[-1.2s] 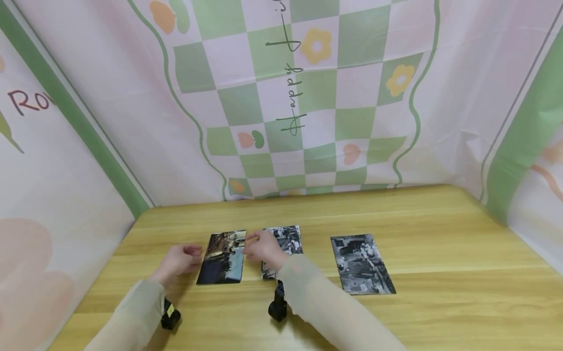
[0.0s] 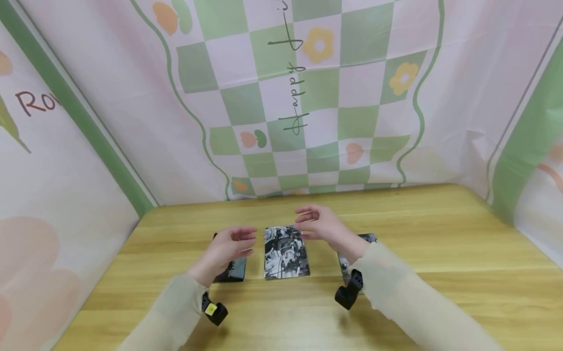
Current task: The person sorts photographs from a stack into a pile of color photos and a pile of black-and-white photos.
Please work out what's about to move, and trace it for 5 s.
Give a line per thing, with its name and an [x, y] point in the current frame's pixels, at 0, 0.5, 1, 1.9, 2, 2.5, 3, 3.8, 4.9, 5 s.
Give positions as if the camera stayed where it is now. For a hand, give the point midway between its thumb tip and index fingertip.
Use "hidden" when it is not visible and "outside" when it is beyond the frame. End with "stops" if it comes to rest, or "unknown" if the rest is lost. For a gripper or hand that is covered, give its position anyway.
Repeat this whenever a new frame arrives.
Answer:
black-and-white photograph: [361, 259] [361, 259] [361, 259] [361, 259] [361, 259] [367, 264] [369, 264] [368, 259] [332, 263] [330, 265]
left hand: [267, 235] [301, 235] [325, 244] [346, 257] [347, 258] [350, 260] [351, 258] [350, 256] [321, 248] [318, 250]
right hand: [307, 218] [339, 217] [369, 224] [398, 244] [398, 245] [397, 248] [399, 248] [397, 244] [361, 248] [357, 247]

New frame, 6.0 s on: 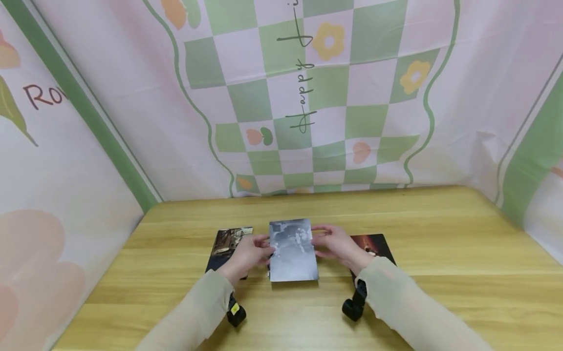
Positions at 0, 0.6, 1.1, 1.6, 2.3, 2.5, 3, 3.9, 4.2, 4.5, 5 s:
left hand: [285, 242] [280, 241] [285, 242] [285, 242] [282, 239] [285, 236] [302, 234] [339, 247] [346, 252] [356, 258] [358, 258]
right hand: [323, 235] [317, 233] [320, 235] [319, 237] [320, 232] [321, 226] [334, 215] [377, 231] [392, 236] [405, 242] [404, 248]

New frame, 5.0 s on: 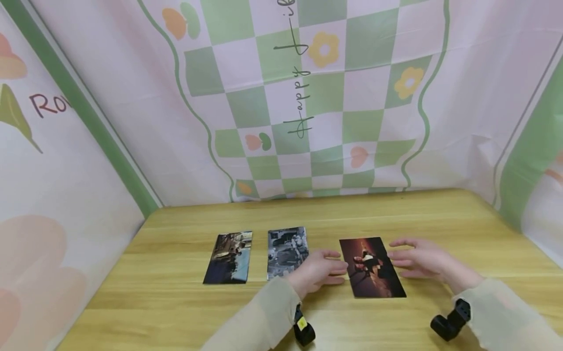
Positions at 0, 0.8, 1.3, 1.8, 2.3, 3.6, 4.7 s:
dark red color photograph: [372, 267] [373, 267] [366, 263] [348, 260] [311, 255] [233, 253] [229, 256]
left hand: [357, 261] [356, 261] [353, 258] [336, 257] [303, 251] [227, 252] [222, 254]
right hand: [402, 250] [403, 251] [397, 252] [377, 249] [344, 245] [267, 243] [260, 251]

